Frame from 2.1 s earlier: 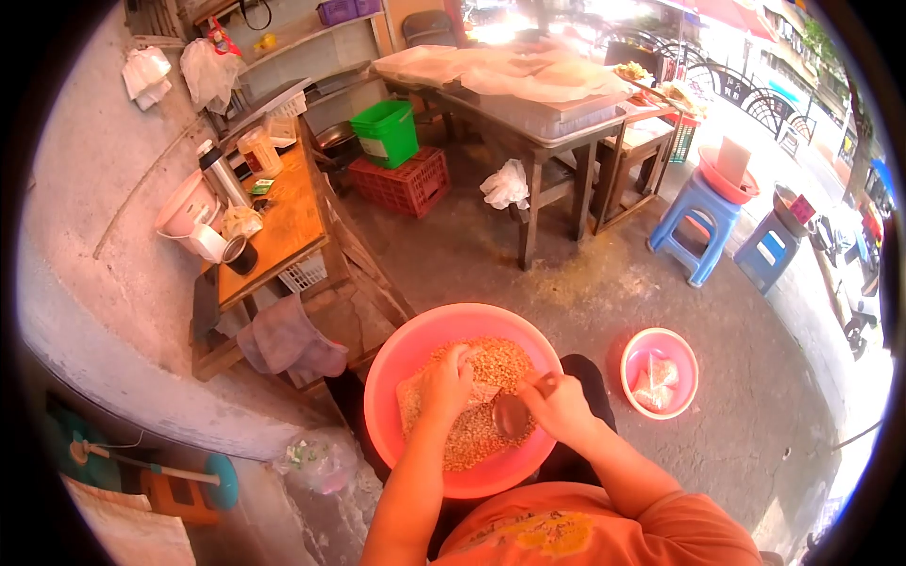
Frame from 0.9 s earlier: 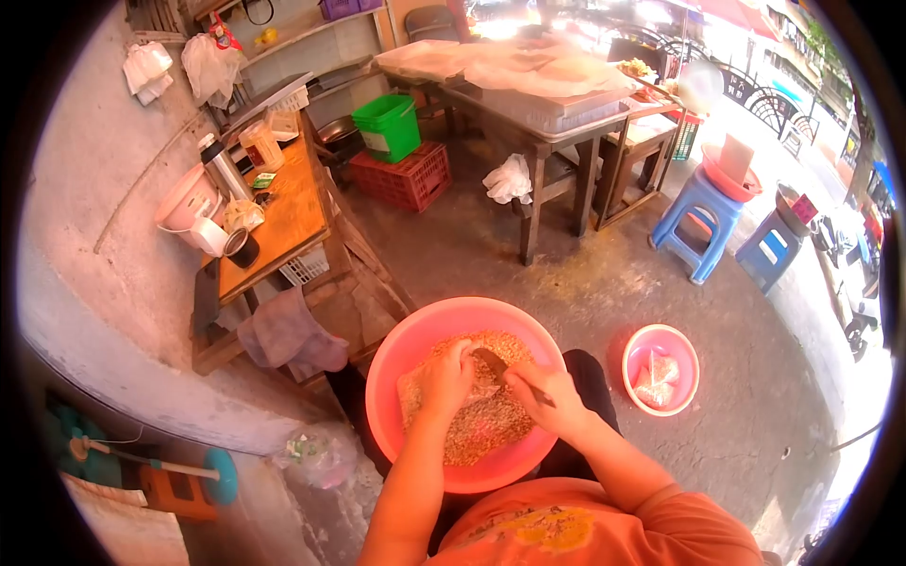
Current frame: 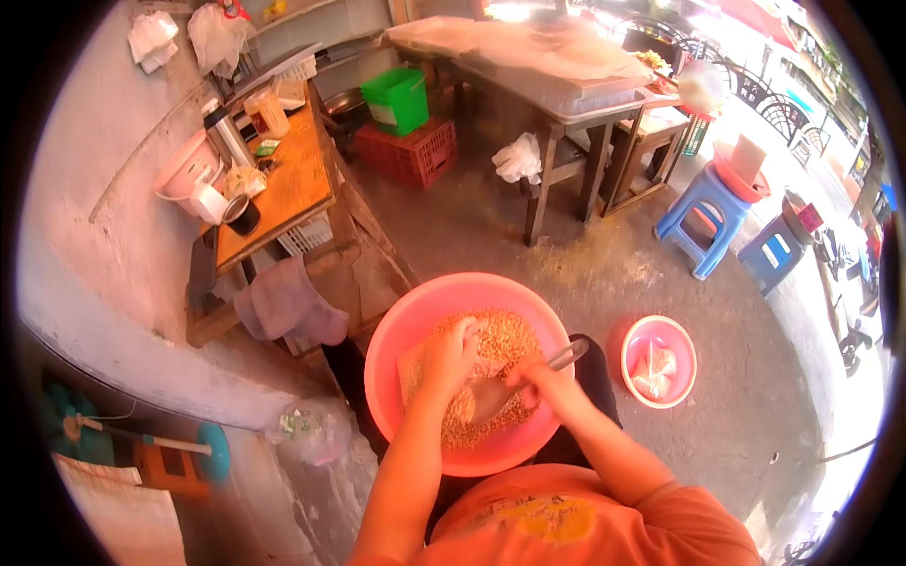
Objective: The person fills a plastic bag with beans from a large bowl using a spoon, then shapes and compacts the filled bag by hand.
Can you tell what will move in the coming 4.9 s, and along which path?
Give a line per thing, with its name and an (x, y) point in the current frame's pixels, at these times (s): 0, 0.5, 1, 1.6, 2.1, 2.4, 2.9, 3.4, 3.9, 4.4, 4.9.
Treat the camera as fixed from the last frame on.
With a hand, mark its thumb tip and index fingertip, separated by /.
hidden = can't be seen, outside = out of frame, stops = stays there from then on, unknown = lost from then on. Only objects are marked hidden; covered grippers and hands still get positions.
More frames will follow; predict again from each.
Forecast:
metal serving spoon: (521, 379) (517, 357) (486, 410) (533, 347) (538, 350) (503, 392) (533, 361) (507, 358) (527, 362) (499, 396) (497, 383)
clear plastic bag of beans: (432, 366) (437, 366) (437, 366) (438, 365) (437, 363) (440, 365) (433, 363) (440, 368) (438, 365) (441, 365) (441, 350)
left hand: (473, 337)/(471, 320) (471, 338)/(472, 321) (471, 336)/(470, 320) (457, 336)/(459, 317) (470, 333)/(471, 318) (459, 331)/(462, 316) (468, 333)/(468, 318) (472, 336)/(472, 318) (471, 334)/(468, 318) (464, 331)/(466, 315) (413, 324)/(416, 310)
right hand: (527, 363)/(514, 382) (518, 361)/(516, 357) (480, 405)/(477, 412) (539, 344)/(531, 353) (544, 349)/(541, 357) (505, 389)/(504, 395) (547, 339)/(539, 363) (509, 362)/(513, 360) (528, 353)/(527, 367) (497, 386)/(499, 396) (500, 388)/(493, 377)

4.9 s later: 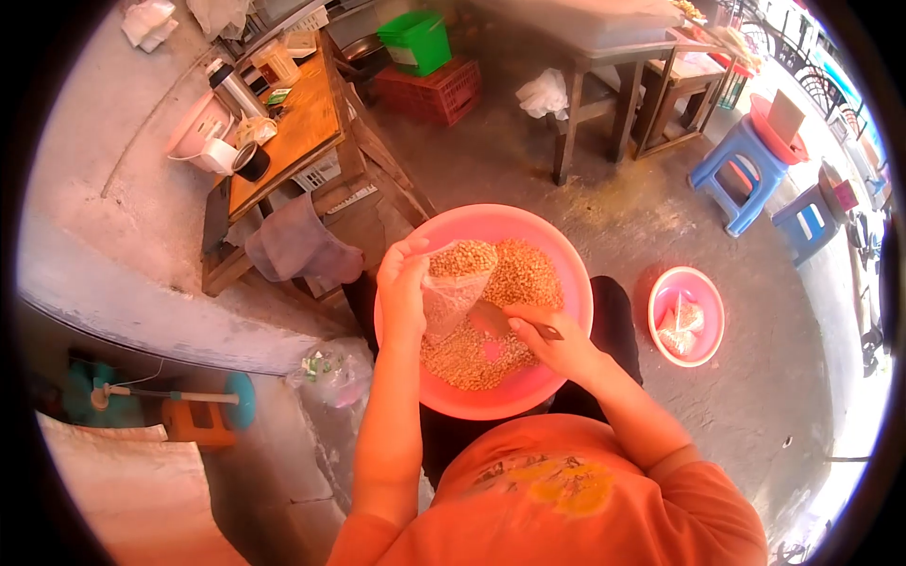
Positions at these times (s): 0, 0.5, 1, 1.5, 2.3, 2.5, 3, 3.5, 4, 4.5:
metal serving spoon: (510, 323) (472, 335) (516, 307) (517, 343) (568, 310) (541, 295) (526, 348) (557, 292) (570, 316) (554, 293)
clear plastic bag of beans: (452, 284) (430, 276) (425, 288) (454, 290) (450, 301) stops
left hand: (422, 258)/(425, 243) (379, 247)/(374, 236) (382, 263)/(376, 255) (425, 261)/(423, 253) (494, 288)/(498, 255) (493, 286)/(496, 257) (482, 275)/(483, 261) stops
right hand: (512, 327)/(506, 316) (469, 339)/(453, 323) (520, 319)/(495, 304) (532, 347)/(504, 339) (578, 295)/(564, 307) (545, 300)/(541, 292) (526, 339)/(522, 346) (581, 280)/(565, 289) (575, 307)/(567, 313) (558, 300)/(553, 289)

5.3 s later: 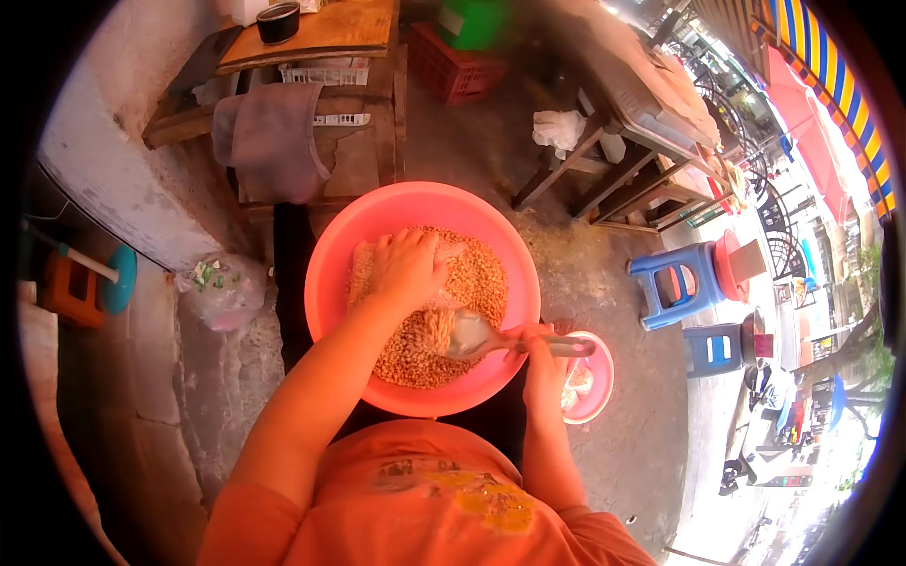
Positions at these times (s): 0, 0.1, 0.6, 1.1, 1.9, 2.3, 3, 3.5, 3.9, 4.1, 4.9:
metal serving spoon: (507, 341) (524, 328) (525, 338) (485, 352) (484, 344) (478, 350) (480, 310) (498, 341) (464, 339) (508, 327) (535, 334)
left hand: (436, 261)/(430, 246) (439, 261)/(431, 247) (440, 261)/(433, 245) (455, 257)/(434, 243) (435, 241)/(424, 245) (430, 242)/(412, 249) stops
right hand: (529, 333)/(511, 334) (541, 326)/(523, 321) (534, 331)/(524, 336) (505, 335)/(487, 345) (495, 338)/(487, 335) (494, 331)/(475, 340) (481, 314)/(477, 303) (509, 339)/(501, 333) (483, 327)/(463, 334) (541, 318)/(514, 317) (546, 327)/(531, 326)

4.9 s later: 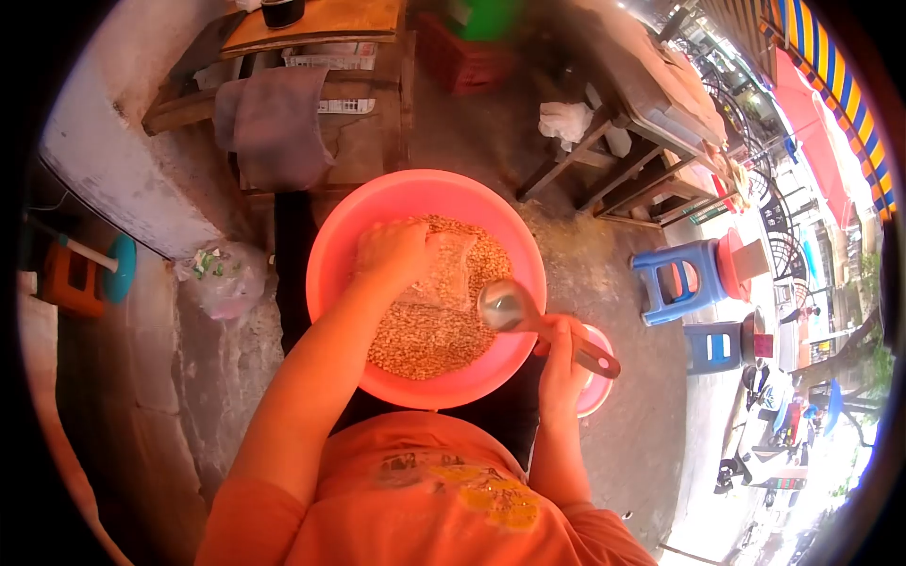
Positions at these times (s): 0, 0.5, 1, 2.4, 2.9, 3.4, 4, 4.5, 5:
metal serving spoon: (542, 327) (468, 341) (534, 302) (497, 323) (506, 303) (486, 343) (500, 330) (495, 300) (438, 327)
left hand: (435, 237)/(417, 243) (433, 237)/(417, 243) (435, 236)/(416, 245) (440, 267)/(432, 232) (442, 306)/(453, 234) (429, 286)/(456, 238) (443, 241)/(433, 239) stops
right hand: (554, 320)/(538, 319) (467, 332)/(451, 336) (533, 306)/(521, 302) (535, 308)/(508, 317) (508, 302)/(499, 294) (494, 329)/(483, 337) (524, 310)/(501, 325) (492, 311)/(492, 313) (442, 329)/(437, 335)

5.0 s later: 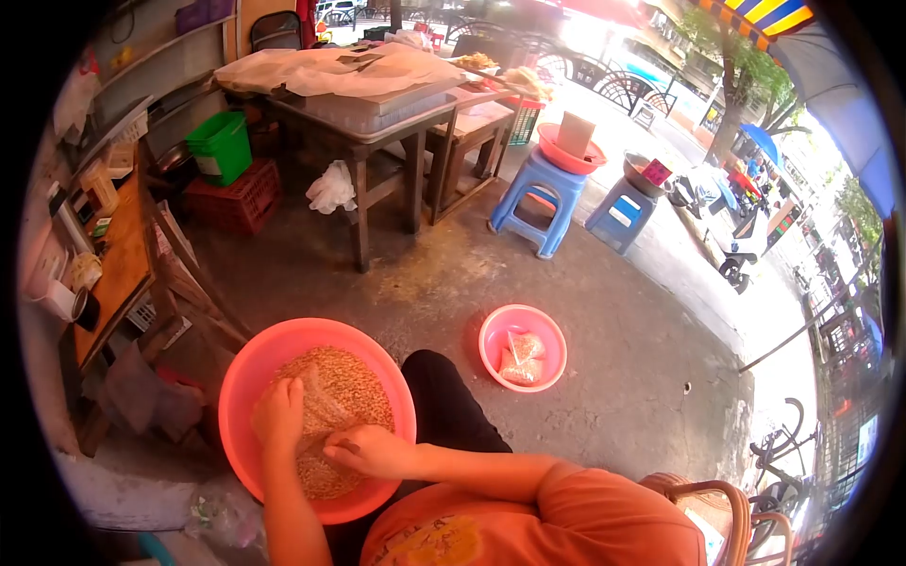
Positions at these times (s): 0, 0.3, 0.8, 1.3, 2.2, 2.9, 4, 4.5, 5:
metal serving spoon: (328, 450) (344, 437) (371, 384) (363, 396) (368, 390) (353, 429) (369, 388) stops
clear plastic bag of beans: (311, 410) (308, 412) (309, 408) (312, 410) (302, 413) (303, 413) (290, 420) stops
left hand: (295, 383)/(291, 387) (295, 383)/(290, 386) (296, 383)/(291, 386) (297, 384)/(291, 387) (297, 385)/(291, 389) (298, 386)/(291, 387) (318, 401)/(307, 388) (348, 421)/(344, 412) (335, 399)/(322, 409)
right hand: (329, 450)/(336, 454) (339, 423)/(336, 441) (366, 380)/(362, 385) (365, 392)/(361, 392) (374, 371)/(360, 389) (352, 425)/(355, 426) (370, 387)/(362, 389) stops

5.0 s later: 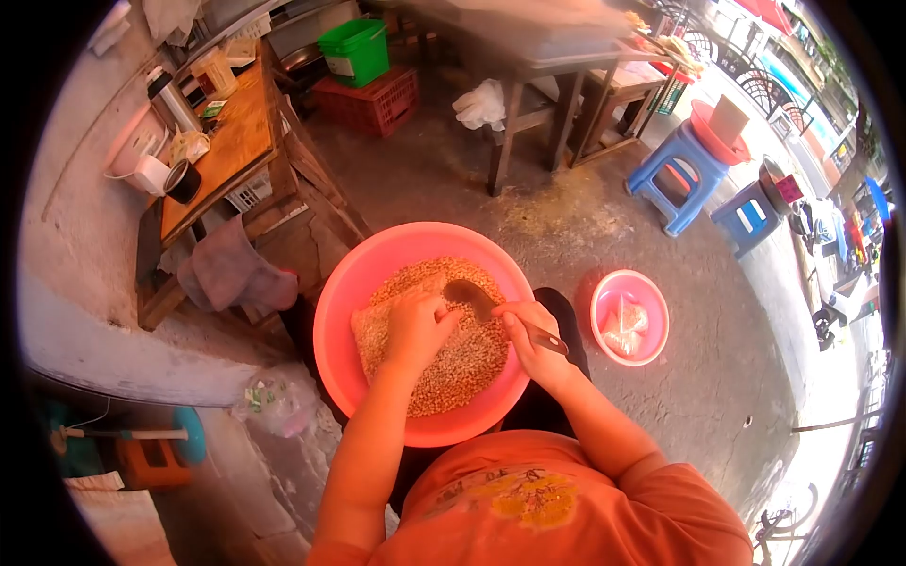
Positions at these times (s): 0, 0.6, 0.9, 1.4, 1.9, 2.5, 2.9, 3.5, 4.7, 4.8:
metal serving spoon: (501, 314) (533, 318) (468, 363) (511, 331) (511, 321) (448, 343) (425, 397) (484, 320) (532, 304) (537, 313)
clear plastic bag of beans: (396, 325) (397, 333) (398, 334) (394, 335) (394, 331) (408, 297) (399, 297) (402, 298) (410, 324) (412, 324)
left hand: (458, 316)/(440, 324) (439, 304)/(429, 300) (426, 300)/(426, 282) (423, 300)/(422, 287) (421, 295)/(419, 274) (376, 277)/(375, 265) (362, 273)/(362, 266) (366, 274)/(367, 268) (422, 297)/(426, 295) (424, 298)/(428, 291)
right hand: (506, 315)/(498, 312) (541, 306)/(525, 317) (467, 357)/(469, 363) (524, 305)/(507, 332) (511, 321)/(506, 318) (457, 364)/(453, 342) (444, 412)/(434, 400) (494, 334)/(487, 318) (539, 300)/(533, 301) (545, 303)/(539, 307)

